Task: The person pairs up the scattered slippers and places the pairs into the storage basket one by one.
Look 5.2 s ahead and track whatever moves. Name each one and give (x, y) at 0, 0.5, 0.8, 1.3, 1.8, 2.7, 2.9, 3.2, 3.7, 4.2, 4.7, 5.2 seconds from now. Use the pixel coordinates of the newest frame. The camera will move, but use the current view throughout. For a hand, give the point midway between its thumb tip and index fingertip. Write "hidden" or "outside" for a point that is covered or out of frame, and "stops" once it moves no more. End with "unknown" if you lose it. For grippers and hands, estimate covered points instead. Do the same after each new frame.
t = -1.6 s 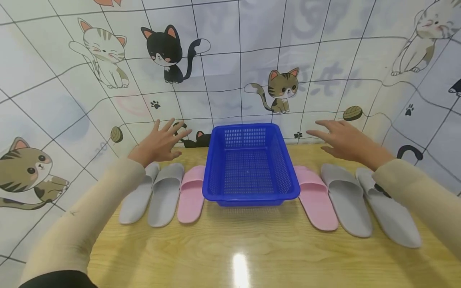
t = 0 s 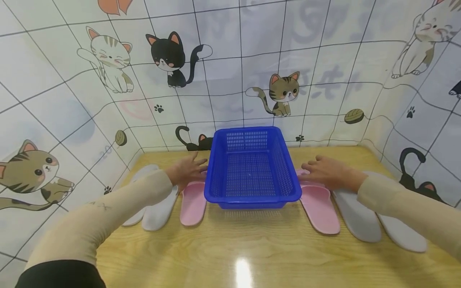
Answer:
pink slipper: (194, 198) (194, 198) (194, 198) (194, 193) (189, 179) (200, 158) (206, 153) (212, 147) (216, 148) (223, 149) (226, 148) (229, 150)
pink slipper: (318, 202) (318, 202) (320, 204) (318, 197) (324, 180) (309, 159) (305, 155) (304, 150) (298, 149) (296, 149) stops
left hand: (201, 188) (202, 187) (201, 188) (201, 181) (192, 168) (193, 154) (197, 150) (203, 147) (207, 148) (210, 151) (215, 151) (218, 152)
right hand: (309, 180) (311, 186) (313, 192) (309, 176) (324, 165) (322, 153) (320, 150) (320, 146) (314, 147) (313, 146) stops

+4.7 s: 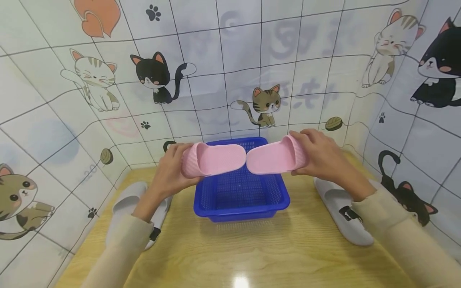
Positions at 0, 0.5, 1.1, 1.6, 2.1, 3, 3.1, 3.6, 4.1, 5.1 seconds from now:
pink slipper: (212, 159) (216, 160) (218, 164) stops
left hand: (202, 162) (205, 163) (207, 165) (208, 168) stops

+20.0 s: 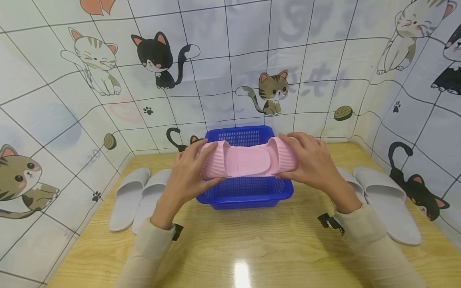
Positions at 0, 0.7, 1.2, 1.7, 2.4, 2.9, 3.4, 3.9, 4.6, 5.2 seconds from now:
right hand: (281, 158) (279, 158) (279, 159) (278, 159) (277, 160) (276, 161) (276, 162) stops

